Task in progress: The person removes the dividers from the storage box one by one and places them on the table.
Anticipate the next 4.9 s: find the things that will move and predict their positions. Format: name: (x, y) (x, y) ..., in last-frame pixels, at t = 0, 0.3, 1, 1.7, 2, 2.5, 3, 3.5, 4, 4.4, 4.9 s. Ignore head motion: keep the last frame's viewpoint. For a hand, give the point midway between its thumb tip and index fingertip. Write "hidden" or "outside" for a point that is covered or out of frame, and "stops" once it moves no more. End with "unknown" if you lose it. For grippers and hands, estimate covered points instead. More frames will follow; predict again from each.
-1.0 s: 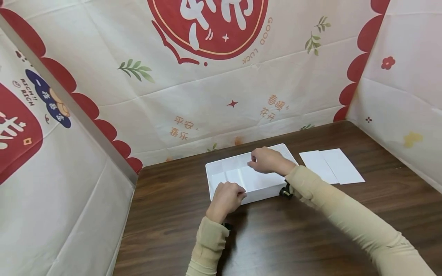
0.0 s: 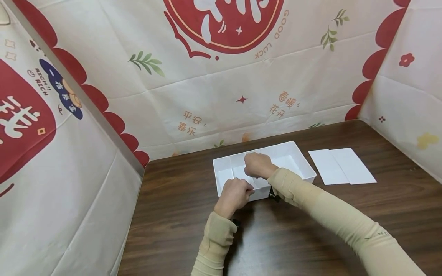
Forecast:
white plastic divider: (249, 173) (249, 173) (250, 171) (250, 163) (269, 164) (307, 171) (336, 183) (352, 198) (358, 205) (358, 208) (358, 211)
right hand: (258, 172) (257, 170) (257, 167) (256, 153) (276, 154) (311, 164) (339, 173) (356, 187) (363, 195) (363, 198) (369, 203)

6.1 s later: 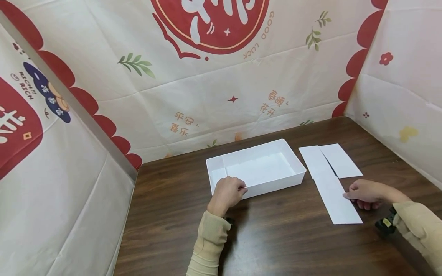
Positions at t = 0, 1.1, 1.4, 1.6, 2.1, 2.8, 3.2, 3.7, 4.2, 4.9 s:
white plastic divider: (227, 171) (227, 171) (227, 171) (227, 171) (225, 176) (225, 174) (225, 172) (223, 170) (224, 168) (224, 162)
left hand: (254, 190) (235, 189) (233, 193) stops
right hand: (357, 198) (331, 179) (290, 170) (261, 171) (233, 175) (232, 172) (231, 170) (230, 167) (230, 164) (231, 156)

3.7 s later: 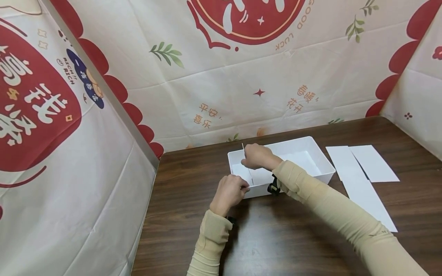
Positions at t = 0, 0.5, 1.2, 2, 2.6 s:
white plastic divider: (247, 166) (248, 163) (250, 158) (262, 159) (321, 160)
right hand: (254, 163) (254, 160) (257, 151) (272, 153) (330, 157)

